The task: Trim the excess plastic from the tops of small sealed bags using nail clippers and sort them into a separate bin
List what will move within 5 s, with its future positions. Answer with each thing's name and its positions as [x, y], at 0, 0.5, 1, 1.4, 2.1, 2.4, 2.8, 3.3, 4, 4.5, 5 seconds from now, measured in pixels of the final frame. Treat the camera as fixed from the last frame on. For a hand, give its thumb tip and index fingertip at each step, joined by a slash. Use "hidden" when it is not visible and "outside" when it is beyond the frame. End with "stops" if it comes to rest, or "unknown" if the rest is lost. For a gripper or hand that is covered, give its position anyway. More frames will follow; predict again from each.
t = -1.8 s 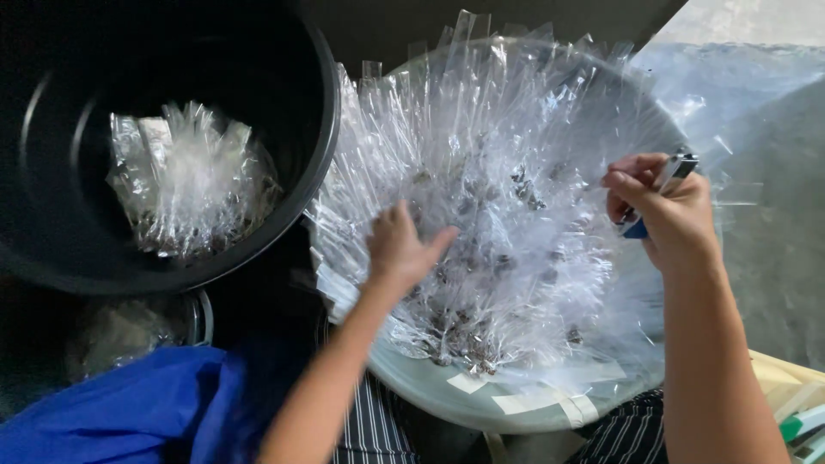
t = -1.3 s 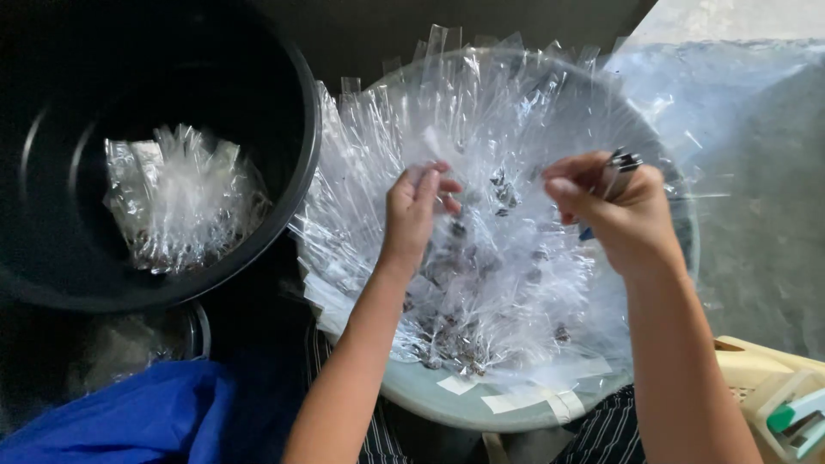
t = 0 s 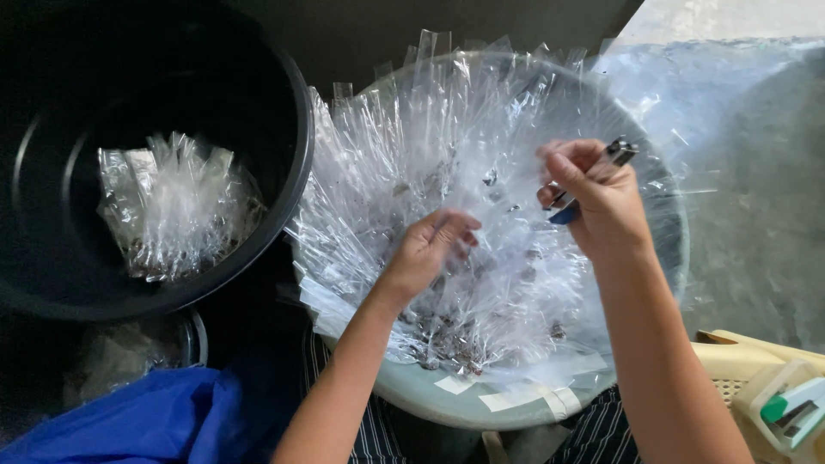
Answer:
small metal stapler with blue tip: [592, 180] [538, 209] [571, 197] [539, 215] [518, 216] [519, 209] [589, 182] [496, 233] [651, 168] [599, 179] [562, 191]
bunch of narrow clear plastic bags: [505, 219] [478, 236] [499, 242] [470, 236] [469, 232] [488, 256] [367, 229] [158, 197] hidden hidden hidden
bunch of narrow clear plastic bags: hidden hidden hidden hidden hidden hidden hidden hidden [578, 206] [518, 216] [495, 228]
left hand: [454, 215]/[472, 222] [477, 208]/[478, 206] [480, 239]/[496, 247] [451, 208]/[477, 237] [472, 226]/[486, 262] [502, 262]/[503, 285] [346, 266]/[351, 268] [179, 231]/[150, 213] [469, 171]/[471, 184] [511, 193]/[506, 185] [490, 184]/[495, 188]
right hand: [555, 155]/[558, 154] [487, 214]/[488, 192] [518, 194]/[517, 173] [484, 229]/[482, 195] [503, 181]/[495, 176] [519, 157]/[500, 207] [585, 138]/[572, 176] [487, 246]/[500, 246] [590, 161]/[599, 160] [545, 163]/[545, 143] [510, 188]/[516, 179]

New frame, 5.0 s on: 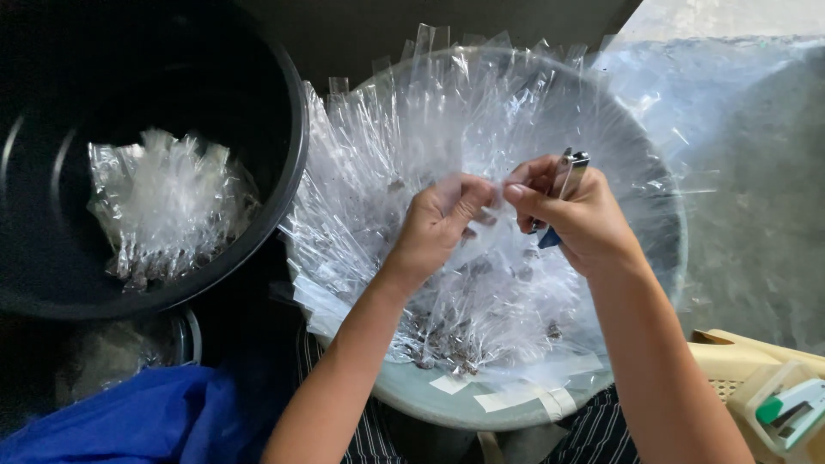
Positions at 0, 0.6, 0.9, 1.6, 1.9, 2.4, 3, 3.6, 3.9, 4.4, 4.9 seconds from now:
small metal stapler with blue tip: [561, 196] [598, 194] [662, 181] [592, 187] [573, 198] [579, 191] [588, 191] [536, 200] [604, 179] [505, 197] [585, 184]
bunch of narrow clear plastic bags: [492, 232] [510, 243] [548, 243] [519, 232] [498, 235] [496, 235] [504, 237] [490, 255] [482, 265] [159, 203] hidden
left hand: [487, 188]/[493, 192] [503, 243]/[508, 249] [522, 305]/[523, 309] [450, 179]/[446, 177] [495, 201]/[486, 201] [494, 214]/[493, 208] [506, 223]/[513, 256] [510, 257]/[503, 272] [431, 306]/[433, 316] [179, 234]/[143, 215] [385, 277]/[346, 257]
right hand: [508, 191]/[513, 183] [538, 200]/[540, 194] [587, 181]/[597, 171] [533, 195]/[539, 175] [513, 201]/[508, 177] [518, 195]/[527, 195] [529, 179]/[541, 165] [533, 152]/[511, 198] [617, 133]/[590, 174] [474, 193]/[481, 197] [539, 171]/[547, 167]

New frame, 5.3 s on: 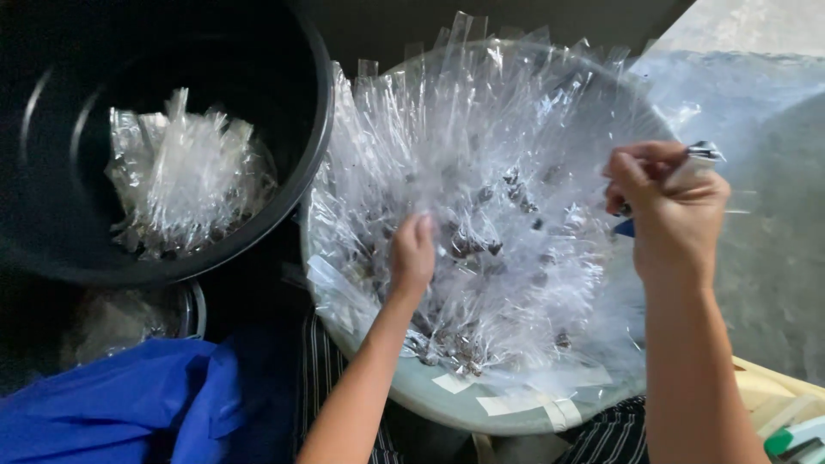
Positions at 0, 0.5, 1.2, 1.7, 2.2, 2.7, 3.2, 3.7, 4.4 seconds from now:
small metal stapler with blue tip: [670, 184] [605, 190] [625, 195] [599, 208] [656, 195] [598, 215] [608, 203] [551, 208] [568, 196]
bunch of narrow clear plastic bags: [580, 213] [522, 219] [517, 233] [515, 264] [559, 243] [518, 251] [516, 247] [498, 258] [134, 153]
left hand: [419, 219]/[420, 205] [501, 192]/[500, 196] [448, 188]/[493, 189] [528, 310]/[525, 292] [433, 221]/[425, 224] [515, 217]/[514, 210] [521, 240]/[530, 277] [514, 262]/[510, 287] [167, 185]/[130, 175]
right hand: [616, 158]/[623, 165] [547, 178]/[546, 151] [563, 200]/[563, 192] [545, 228]/[542, 226] [581, 199]/[590, 195] [534, 224]/[539, 230] [549, 185]/[558, 171] [559, 156]/[524, 199] [542, 174]/[540, 186]

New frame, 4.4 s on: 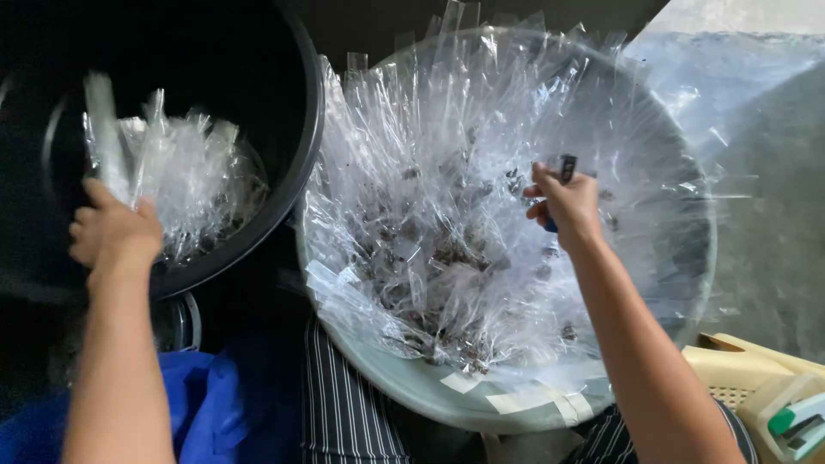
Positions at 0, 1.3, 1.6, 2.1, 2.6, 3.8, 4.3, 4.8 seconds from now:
small metal stapler with blue tip: [562, 187] [610, 191] [593, 195] [603, 184] [584, 199] [555, 202] [610, 181] [538, 162]
bunch of narrow clear plastic bags: hidden [526, 213] [519, 226] [517, 213] [507, 226] [493, 233] [510, 265] [144, 171]
left hand: [147, 193]/[106, 185] [511, 162]/[499, 166] [542, 195]/[515, 190] [525, 214]/[523, 200] [509, 209]/[517, 241] [504, 232]/[503, 257] [480, 316]/[475, 328] [182, 216]/[136, 193]
right hand: [535, 166]/[533, 177] [549, 177]/[552, 147] [537, 182]/[543, 177] [548, 177]/[548, 154] [532, 208]/[534, 187] [538, 172]/[513, 172] [614, 131]/[588, 181] [510, 159]/[519, 157]

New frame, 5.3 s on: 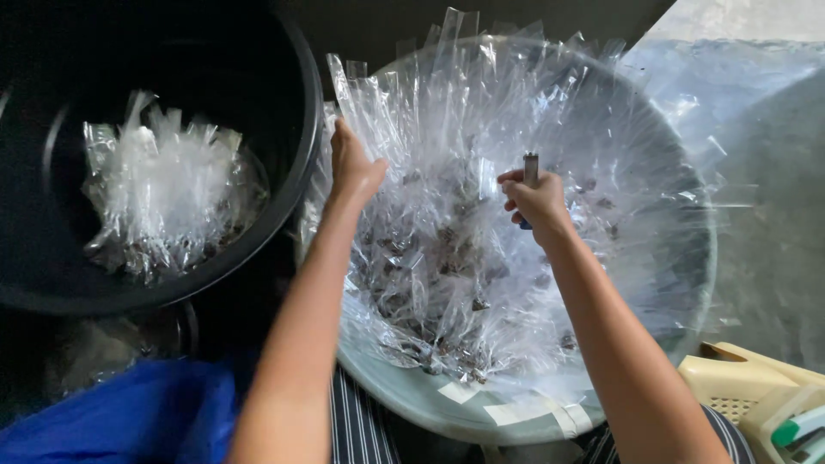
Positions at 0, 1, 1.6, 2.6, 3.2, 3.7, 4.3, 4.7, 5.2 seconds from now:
small metal stapler with blue tip: [530, 184] [584, 203] [618, 182] [629, 184] [611, 197] [571, 200] [644, 184] [483, 204] [593, 191]
bunch of narrow clear plastic bags: hidden [510, 214] [531, 220] [536, 239] [525, 239] [511, 251] [327, 174] [146, 176] hidden
left hand: [384, 164]/[343, 123] [518, 182]/[504, 137] [524, 221]/[523, 167] [502, 274]/[542, 191] [527, 228]/[537, 261] [516, 244]/[514, 265] [315, 244]/[329, 237] [181, 223]/[136, 194] [437, 193]/[412, 162]
right hand: [502, 184]/[504, 181] [530, 190]/[532, 171] [570, 161]/[573, 154] [569, 178]/[571, 142] [551, 183]/[565, 173] [568, 152]/[528, 183] [636, 143]/[618, 170] [466, 209]/[483, 211] [548, 180]/[553, 172]

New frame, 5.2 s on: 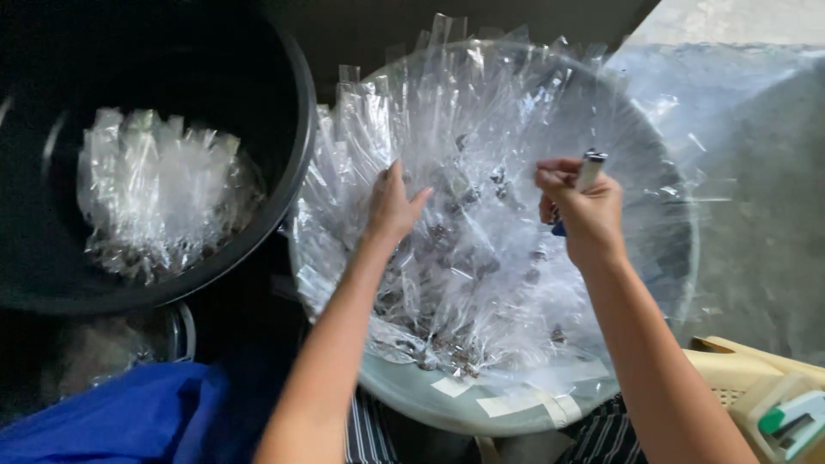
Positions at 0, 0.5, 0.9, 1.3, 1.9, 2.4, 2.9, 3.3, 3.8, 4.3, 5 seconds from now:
small metal stapler with blue tip: [580, 187] [623, 189] [628, 176] [621, 176] [600, 189] [756, 159] [628, 183] [601, 197] [550, 216] [572, 192] [505, 185]
bunch of narrow clear plastic bags: hidden [544, 213] [540, 203] [536, 205] [521, 223] [624, 193] [545, 219] [516, 239] [495, 232] [507, 282] [144, 179]
left hand: [430, 193]/[406, 164] [481, 150]/[477, 142] [523, 207]/[526, 185] [473, 184]/[490, 174] [532, 236]/[523, 193] [443, 248]/[413, 231] [463, 197]/[467, 173] [501, 234]/[518, 206] [499, 220]/[510, 259] [514, 301]/[507, 320] [179, 225]/[146, 201]
right hand: [536, 178]/[541, 170] [556, 181]/[566, 171] [577, 147]/[581, 144] [561, 166]/[568, 157] [540, 192]/[544, 183] [673, 150]/[692, 145] [571, 192]/[568, 172] [536, 203]/[533, 184] [527, 174]/[533, 166] [566, 144]/[550, 195] [482, 190]/[503, 199]

